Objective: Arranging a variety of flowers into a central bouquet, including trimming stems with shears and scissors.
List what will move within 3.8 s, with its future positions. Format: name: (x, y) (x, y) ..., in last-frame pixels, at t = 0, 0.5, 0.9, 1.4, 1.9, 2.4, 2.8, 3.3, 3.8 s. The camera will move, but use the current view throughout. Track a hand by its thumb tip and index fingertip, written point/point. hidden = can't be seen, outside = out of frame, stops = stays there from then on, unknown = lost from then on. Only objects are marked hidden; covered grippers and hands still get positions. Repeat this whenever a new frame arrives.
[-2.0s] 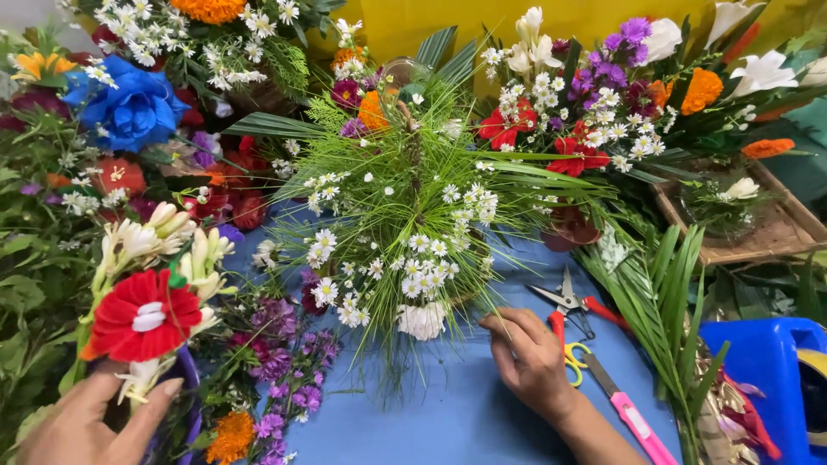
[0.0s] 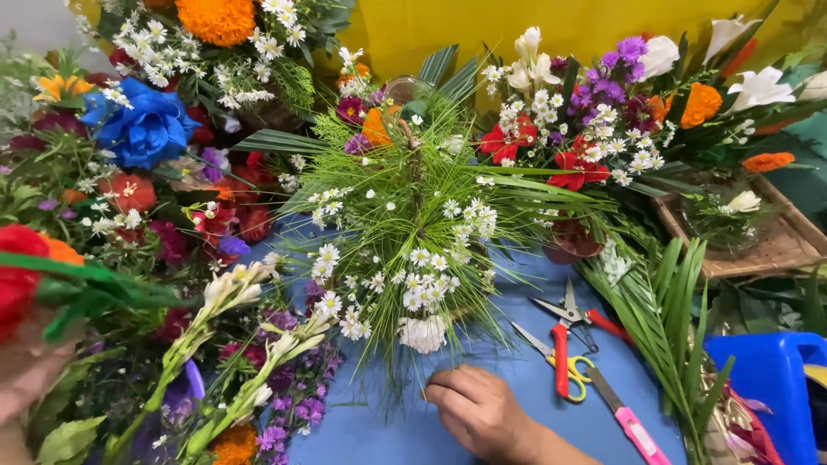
red fabric flower with white center: (18, 278) (57, 204) (85, 151) (116, 94) (103, 97) stops
tuberose stalk with cream-green buds: (265, 375) (265, 375) (265, 375) (265, 375) (265, 375) (265, 375) (265, 375) (269, 379) (227, 367)
right hand: (439, 403)/(425, 392) (447, 397)/(431, 387) (447, 395)/(431, 385) (446, 395)/(431, 384) (448, 399)/(432, 388) (453, 392)/(440, 374) stops

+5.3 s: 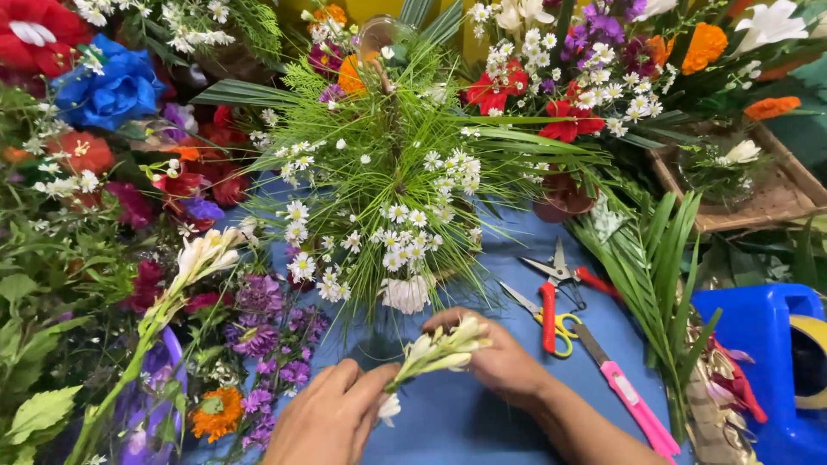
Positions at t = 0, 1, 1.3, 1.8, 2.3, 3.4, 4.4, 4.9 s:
tuberose stalk with cream-green buds: (426, 358) (453, 336) (457, 351) (463, 365) (387, 391) (202, 228) (185, 216) (223, 226)
red-handled pruning shears: (558, 275) (558, 275) (558, 275) (558, 275) (558, 275) (561, 273) (541, 317) (363, 411)
left hand: (378, 402)/(391, 371) (414, 378)/(420, 363) (399, 398)/(413, 382) (413, 403)/(432, 393) (345, 435)/(364, 432) (208, 290)/(213, 250) (199, 275)/(201, 240) (238, 283)/(235, 256)
right hand: (470, 365)/(427, 327) (494, 325)/(475, 291) (501, 315)/(485, 293) (497, 393)/(466, 332) (488, 393)/(460, 355) (541, 335)/(566, 275) (550, 364)/(547, 296) (373, 437)/(358, 421)

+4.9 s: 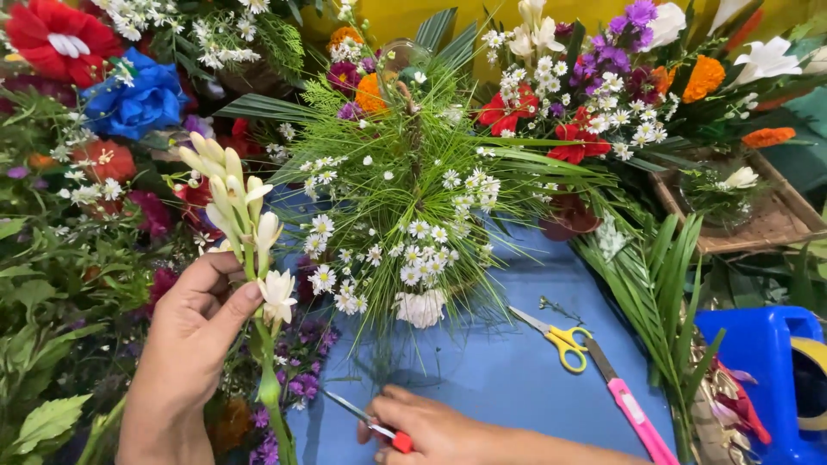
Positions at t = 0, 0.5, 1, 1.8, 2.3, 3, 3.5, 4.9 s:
red-handled pruning shears: (375, 426) (312, 393) (296, 386) (290, 386) (292, 387) (291, 383) (291, 376) (287, 377)
left hand: (255, 296)/(252, 268) (265, 290)/(260, 268) (265, 293)/(262, 273) (258, 282)/(255, 265) (262, 283)/(257, 266) (261, 286)/(257, 270) (262, 280)/(258, 263) (261, 398)/(256, 379)
right hand: (384, 453)/(368, 437) (317, 427)/(310, 405) (293, 419)/(295, 410) (287, 417)/(285, 412) (288, 416)/(285, 411) (282, 410)/(283, 405) (284, 400)/(287, 398) (278, 404)/(295, 396)

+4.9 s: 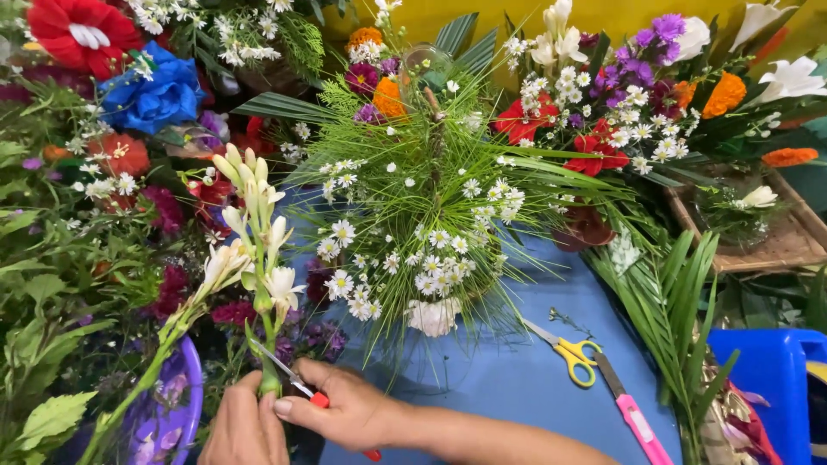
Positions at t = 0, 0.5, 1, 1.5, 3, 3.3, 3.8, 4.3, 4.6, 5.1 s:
tuberose stalk with cream-green buds: (260, 239) (280, 245) (290, 250) (286, 260) stops
tuberose stalk with pinkish white blooms: (217, 275) (217, 275) (217, 275) (217, 275) (217, 275) (217, 275) (189, 268) (188, 274) (197, 276) (185, 268)
red-handled pruning shears: (297, 382) (302, 379) (303, 380) (309, 373) (511, 354) stops
left hand: (266, 400)/(261, 381) (271, 399)/(269, 376) (273, 397)/(268, 370) (273, 399)/(275, 370) (137, 285)/(114, 264) (188, 336)/(143, 358) (139, 359)/(118, 353) (138, 363)/(134, 350) (156, 360)/(156, 350) (144, 361)/(139, 345)
right hand: (285, 408)/(302, 401) (289, 400)/(287, 403) (291, 400)/(286, 398) (299, 396)/(294, 395) (486, 385)/(504, 328) (493, 387)/(504, 325) (463, 448)/(444, 416) (267, 429)/(248, 355) (206, 359)/(196, 323) (197, 370)/(190, 363)

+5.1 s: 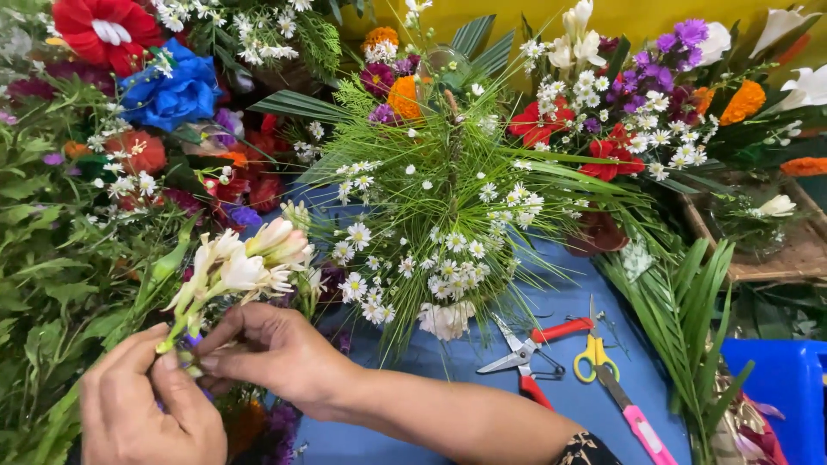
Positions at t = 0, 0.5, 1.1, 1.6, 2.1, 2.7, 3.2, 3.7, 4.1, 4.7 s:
tuberose stalk with cream-green buds: (302, 252) (302, 252) (319, 240) (305, 242) (288, 263) (348, 372) (511, 381) (590, 377) (589, 294) (566, 285)
tuberose stalk with pinkish white blooms: (236, 271) (223, 257) (140, 221) (108, 207) (72, 192) (199, 216) (219, 215) (221, 210) (232, 221) (236, 232)
left hand: (164, 356)/(159, 340) (168, 350)/(150, 341) (81, 350)/(67, 325) unknown
right hand: (215, 367)/(207, 359) (217, 388)/(212, 379) (275, 338)/(272, 323) (301, 337)/(324, 331) (310, 338)/(304, 285) (437, 435)/(394, 390) (579, 432)/(548, 393) (668, 440)/(644, 410) (627, 355)/(623, 342) (578, 346)/(568, 328)

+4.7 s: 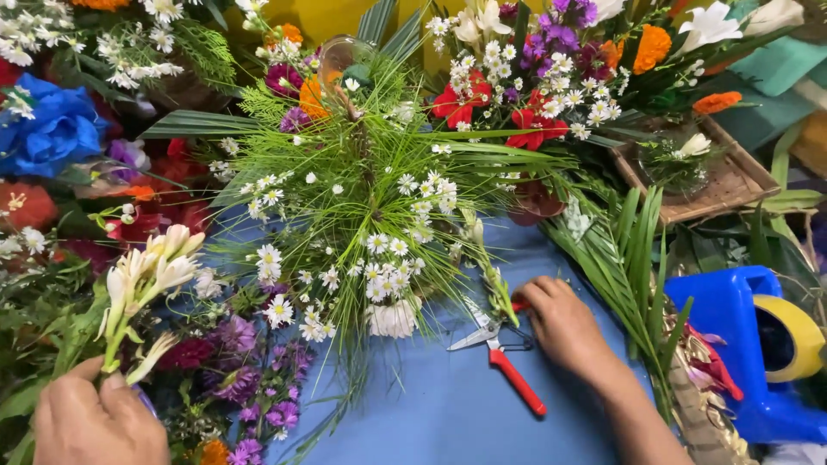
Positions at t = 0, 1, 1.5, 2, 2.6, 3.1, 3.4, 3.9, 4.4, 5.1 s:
tuberose stalk with pinkish white blooms: (145, 282) (172, 294) (178, 299) (185, 304) (217, 350) (241, 366) (248, 371) (243, 370) (248, 371) (236, 385)
left hand: (105, 391)/(100, 387) (142, 392)/(130, 374) (132, 401)/(132, 385) (153, 422)/(143, 402) outside/(170, 452) (206, 462)/(201, 458) outside outside/(209, 463) outside/(223, 463) outside

